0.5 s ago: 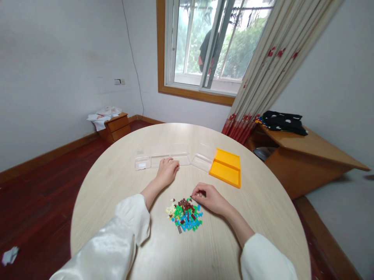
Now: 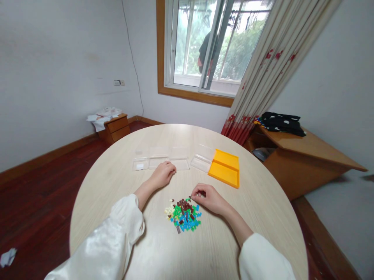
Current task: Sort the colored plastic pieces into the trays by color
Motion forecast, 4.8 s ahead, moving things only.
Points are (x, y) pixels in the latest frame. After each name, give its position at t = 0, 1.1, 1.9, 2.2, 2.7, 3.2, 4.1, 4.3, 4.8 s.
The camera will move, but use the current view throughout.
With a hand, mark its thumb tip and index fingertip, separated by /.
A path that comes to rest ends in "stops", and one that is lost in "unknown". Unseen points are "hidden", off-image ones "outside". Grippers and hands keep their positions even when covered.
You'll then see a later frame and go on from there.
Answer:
tiny green plastic piece: hidden hidden hidden (193, 196) (191, 191) (183, 184) (172, 167) (169, 164) (169, 164)
tiny brown plastic piece: hidden hidden hidden (189, 197) (189, 197) (188, 194) (191, 192) (193, 187) (192, 186)
left hand: (174, 171)/(176, 174) (169, 165)/(169, 158) (165, 168)/(167, 166) (166, 168)/(169, 163) (181, 185)/(181, 186) (183, 184)/(183, 184) (177, 169)/(178, 169) (187, 181)/(187, 180) (192, 187)/(191, 188)
right hand: (193, 197)/(192, 199) (192, 197)/(192, 199) (193, 196)/(191, 199) (194, 191)/(193, 194) (191, 191)/(191, 195) (188, 189)/(187, 195) (192, 191)/(190, 192) (191, 186)/(194, 186) (191, 186)/(197, 186)

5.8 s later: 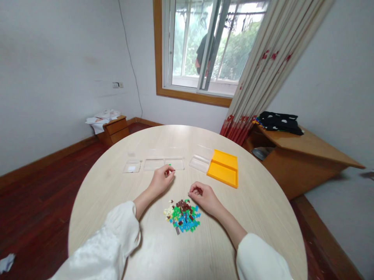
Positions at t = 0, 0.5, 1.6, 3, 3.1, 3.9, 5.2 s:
tiny brown plastic piece: (174, 170) (216, 164) hidden (224, 180) stops
left hand: (173, 172)/(174, 173) (216, 165)/(215, 166) (190, 167)/(195, 163) (165, 180)/(160, 190) (162, 178)/(160, 184) (163, 179)/(163, 168) (163, 177)/(166, 177)
right hand: (189, 194)/(190, 194) (191, 203)/(189, 205) (220, 179)/(216, 176) (194, 191)/(190, 192) (198, 189)/(194, 189) (204, 188)/(202, 176) (190, 203)/(187, 205)

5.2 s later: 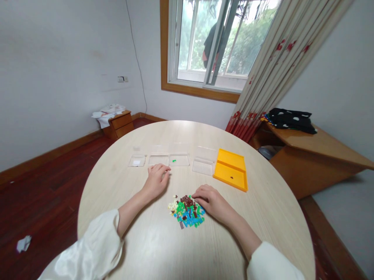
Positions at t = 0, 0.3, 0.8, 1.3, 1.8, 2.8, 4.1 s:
tiny brown plastic piece: (192, 197) (194, 196) (236, 170) (232, 178) stops
tiny brown plastic piece: hidden hidden hidden hidden (191, 196) (234, 174) (226, 179)
left hand: (168, 172)/(171, 172) (168, 172)/(171, 172) (177, 182)/(168, 190) (180, 195)/(181, 197) (180, 196)/(183, 198) (183, 199)/(185, 204) (187, 187)/(186, 188)
right hand: (195, 198)/(191, 200) (197, 195)/(195, 200) (238, 173)/(235, 172) (198, 195)/(191, 194) (194, 199)/(190, 198) (237, 172)/(236, 175) (201, 184)/(200, 184)

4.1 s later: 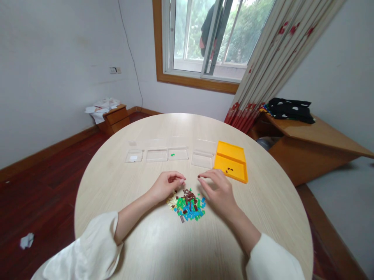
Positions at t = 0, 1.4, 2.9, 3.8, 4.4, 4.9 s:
tiny brown plastic piece: (199, 177) (237, 173) hidden hidden hidden hidden
left hand: (186, 181)/(185, 182) (188, 187)/(188, 190) (181, 190)/(183, 192) (187, 195)/(191, 197) (186, 199)/(189, 200) (188, 208)/(192, 205)
right hand: (201, 178)/(200, 178) (189, 188)/(188, 190) (216, 171)/(211, 170) (220, 168)/(219, 170) (230, 165)/(228, 162) (213, 172)/(210, 169)

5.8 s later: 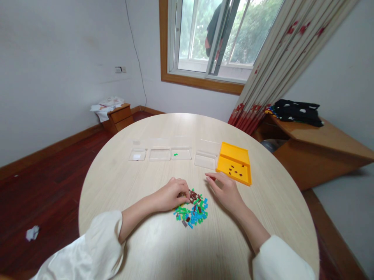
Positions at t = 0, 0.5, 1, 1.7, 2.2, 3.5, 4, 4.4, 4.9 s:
tiny brown plastic piece: (189, 198) (192, 190) (240, 165) hidden hidden hidden hidden hidden hidden
joined brown and cream pieces: hidden hidden hidden hidden hidden hidden (191, 191) (191, 182) (193, 181)
left hand: (190, 201)/(190, 203) (191, 189)/(190, 191) (187, 191)/(187, 192) (185, 192)/(187, 196) (189, 187)/(190, 189) (188, 192)/(190, 194) (190, 192)/(191, 194) (189, 183)/(192, 183) (190, 180)/(194, 181)
right hand: (208, 178)/(204, 177) (192, 192)/(190, 193) (244, 165)/(242, 164) (230, 169)/(227, 169) (195, 189)/(191, 187) (234, 166)/(233, 164) (205, 178)/(203, 176) (197, 182)/(194, 182) (193, 182)/(191, 185)

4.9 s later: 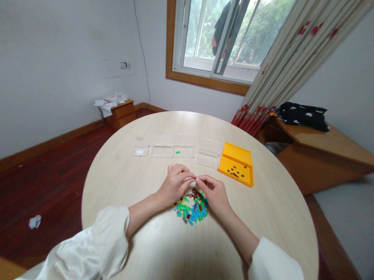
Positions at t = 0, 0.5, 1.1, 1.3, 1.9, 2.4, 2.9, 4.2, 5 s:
joined brown and cream pieces: (195, 179) (210, 134) (211, 113) (213, 113) (213, 114) (209, 114) (209, 115) (208, 115) (207, 118)
left hand: (192, 178)/(196, 179) (210, 134)/(211, 134) (217, 115)/(212, 111) (219, 114)/(214, 111) (219, 114)/(214, 110) (215, 113)/(214, 110) (215, 113)/(213, 110) (215, 114)/(212, 111) (210, 117)/(206, 124)
right hand: (195, 179)/(193, 182) (210, 133)/(206, 137) (212, 117)/(211, 114) (214, 117)/(213, 116) (212, 117)/(211, 115) (210, 117)/(209, 113) (211, 117)/(207, 113) (209, 118)/(207, 114) (209, 119)/(207, 122)

